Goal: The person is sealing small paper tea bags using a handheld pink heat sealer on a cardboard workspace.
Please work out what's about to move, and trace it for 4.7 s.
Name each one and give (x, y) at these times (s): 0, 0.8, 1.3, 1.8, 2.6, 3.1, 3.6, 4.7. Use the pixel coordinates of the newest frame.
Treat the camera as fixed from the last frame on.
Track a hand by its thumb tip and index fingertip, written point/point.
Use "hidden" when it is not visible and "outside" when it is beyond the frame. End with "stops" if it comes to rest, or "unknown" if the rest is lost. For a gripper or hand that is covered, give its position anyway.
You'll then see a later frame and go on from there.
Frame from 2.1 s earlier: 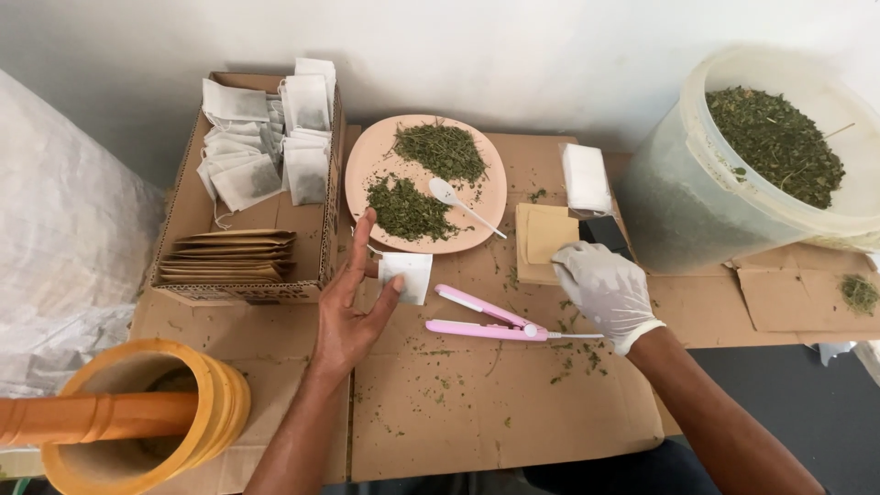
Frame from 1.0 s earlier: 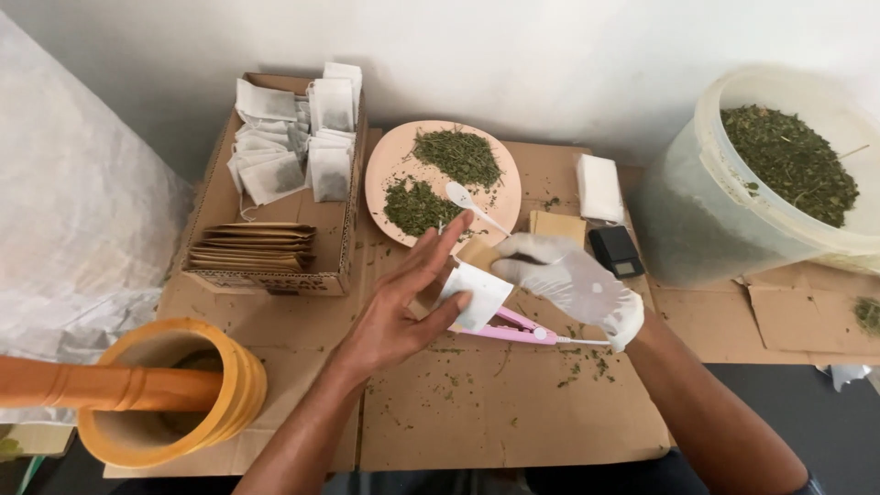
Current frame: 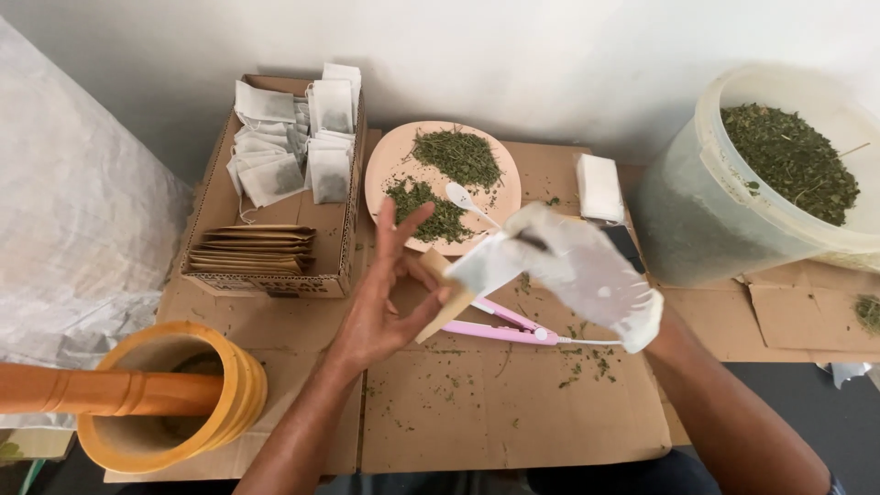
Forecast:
white tea bag: (487, 265) (491, 296) (494, 315) (499, 313) hidden hidden hidden hidden
brown paper pouch: (444, 294) (457, 299) (476, 294) (480, 294) (477, 296) (473, 294) (476, 299) (462, 304)
left hand: (441, 294)/(384, 197) (450, 311)/(398, 200) (470, 313)/(483, 269) (492, 320)/(472, 271) (489, 332)/(496, 246) (477, 321)/(479, 241) (492, 321)/(488, 252) (472, 328)/(469, 267)
right hand: (505, 250)/(498, 236) (473, 295)/(460, 289) (464, 297)/(473, 290) (466, 282)/(478, 291) (475, 294)/(488, 289) (481, 290)/(489, 276) (484, 295)/(478, 283) (472, 303)/(475, 275)

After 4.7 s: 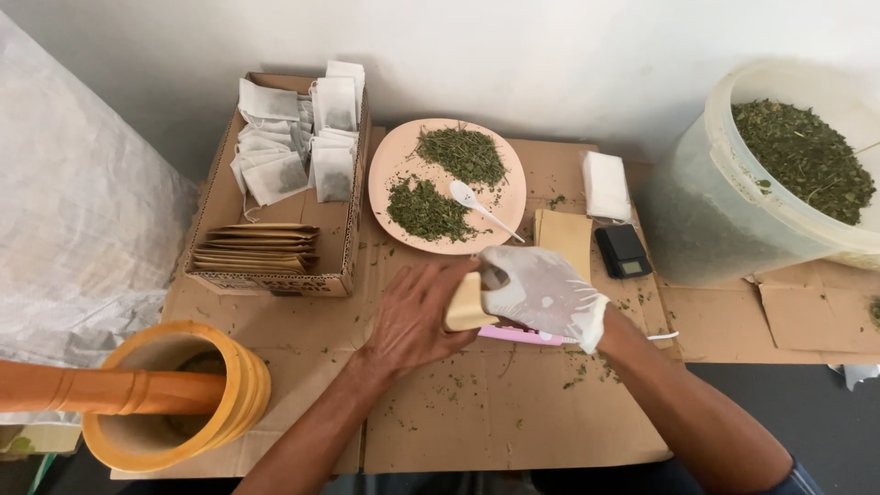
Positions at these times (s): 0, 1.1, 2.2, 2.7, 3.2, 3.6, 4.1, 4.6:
white tea bag: hidden (475, 259) (451, 264) hidden hidden hidden hidden hidden
brown paper pouch: (466, 304) (450, 292) (436, 284) stops
left hand: (476, 328)/(473, 266) (487, 320)/(441, 247) (461, 302)/(420, 247) (457, 299)/(423, 254) (448, 293)/(412, 258) (457, 297)/(413, 260) (451, 292)/(409, 257) (452, 293)/(424, 266)
right hand: (476, 303)/(480, 275) (474, 261)/(464, 222) (460, 275)/(460, 270) (431, 305)/(432, 305) (447, 301)/(441, 281) (441, 268)/(434, 251) (441, 274)/(434, 271) (413, 314)/(424, 300)

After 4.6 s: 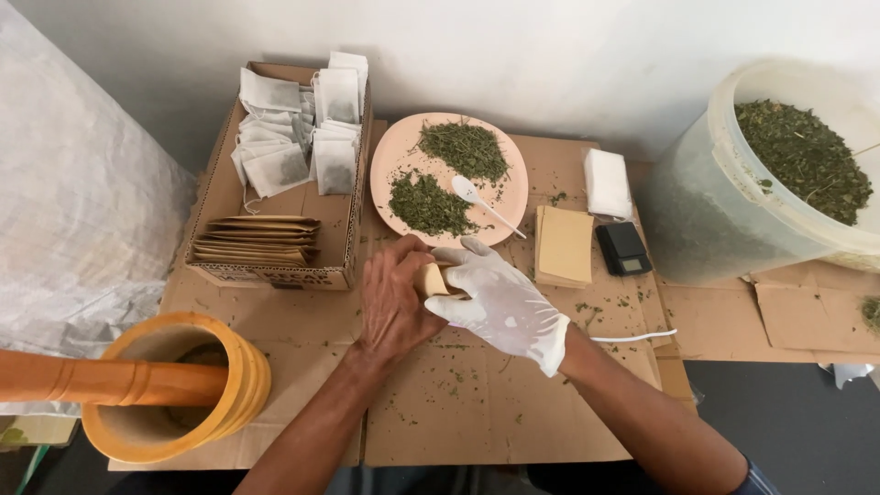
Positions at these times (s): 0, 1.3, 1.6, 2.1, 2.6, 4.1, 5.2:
brown paper pouch: (435, 281) (426, 276) (429, 276) (452, 287) (449, 302) (458, 284) (449, 272)
pink heat sealer: (477, 321) (477, 321) (477, 321) (477, 321) (477, 321) (477, 321) (562, 274)
left hand: (455, 288)/(428, 260) (458, 288)/(413, 253) (459, 288)/(409, 251) (449, 275)/(452, 254) (443, 269)/(445, 265) (449, 278)/(456, 273) (408, 264)/(432, 274)
right hand: (417, 308)/(427, 294) (431, 301)/(424, 262) (430, 299)/(440, 246) (471, 271)/(467, 261) (457, 275)/(462, 271) (475, 252)/(479, 256) (561, 302)/(566, 257)

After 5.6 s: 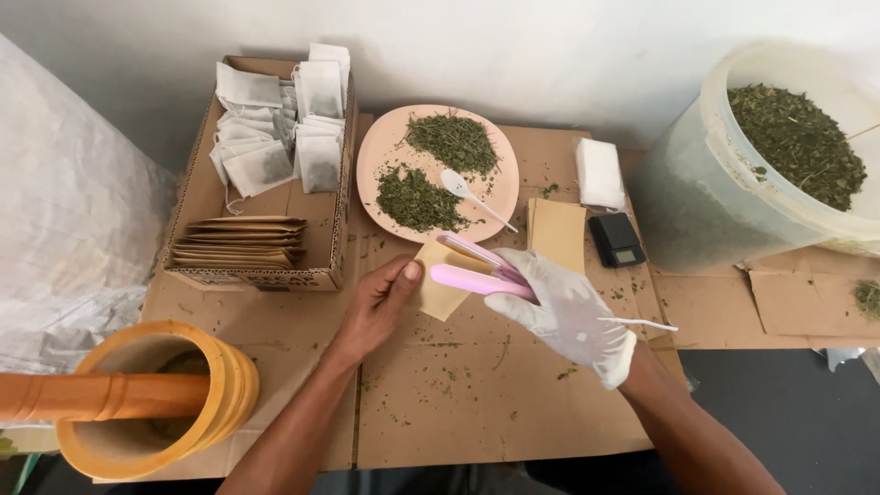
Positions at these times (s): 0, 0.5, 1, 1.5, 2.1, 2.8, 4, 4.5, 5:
pink heat sealer: (487, 274) (471, 267) (466, 261) (468, 251) (468, 245) (460, 251) (469, 247) (476, 245) (477, 245)
left hand: (408, 273)/(432, 273) (407, 271)/(434, 266) (408, 267)/(434, 258) (402, 264)/(425, 254) (402, 264)/(426, 254) (405, 261)/(429, 253) (400, 267)/(422, 260) (398, 266)/(420, 258) (438, 284)/(434, 250)
right hand: (488, 299)/(493, 254) (478, 287)/(480, 257) (474, 275)/(477, 256) (471, 270)/(474, 254) stops

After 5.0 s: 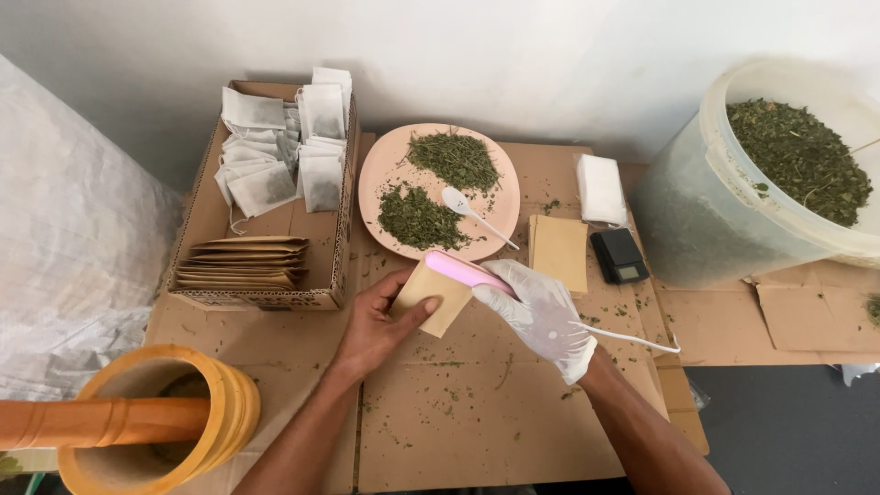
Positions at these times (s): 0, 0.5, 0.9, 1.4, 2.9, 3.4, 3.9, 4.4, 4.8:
left hand: (438, 304)/(435, 270) (436, 306)/(433, 269) (437, 302)/(435, 269) (437, 307)/(440, 287) (406, 292)/(427, 287) (405, 291)/(428, 284) stops
right hand: (474, 287)/(475, 271) (474, 288)/(474, 276) (476, 290)/(475, 283) (480, 288)/(482, 311) (476, 290)/(479, 272) stops

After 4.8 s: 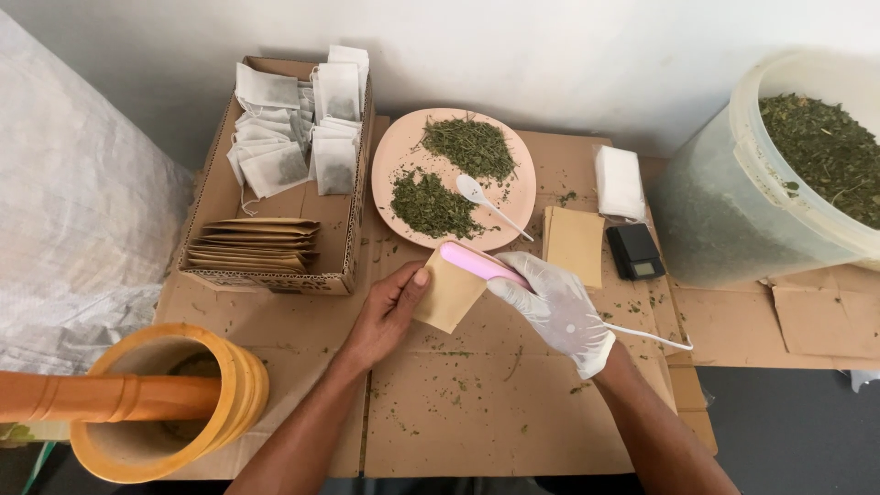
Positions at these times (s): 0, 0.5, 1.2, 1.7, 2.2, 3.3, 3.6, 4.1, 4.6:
brown paper pouch: (448, 292) (439, 269) (432, 266) (460, 278) (461, 302) (475, 317) (478, 314) (468, 299) (470, 301)
pink heat sealer: (487, 267) (544, 255) (499, 318) (516, 329) stops
left hand: (420, 275)/(446, 269) (400, 266)/(424, 262) (384, 271)/(411, 259) (412, 284)/(438, 265) (428, 290)/(454, 270) (451, 312)/(474, 298) (450, 309)/(476, 290) (448, 320)/(459, 281) (453, 319)/(462, 293)
right hand: (488, 281)/(489, 263) (540, 273)/(551, 246) (501, 343)/(507, 306) (529, 297)/(534, 246) (500, 307)/(495, 289) (485, 337)/(470, 317) (485, 337)/(476, 313) (489, 303)/(477, 297) (520, 293)/(507, 280)

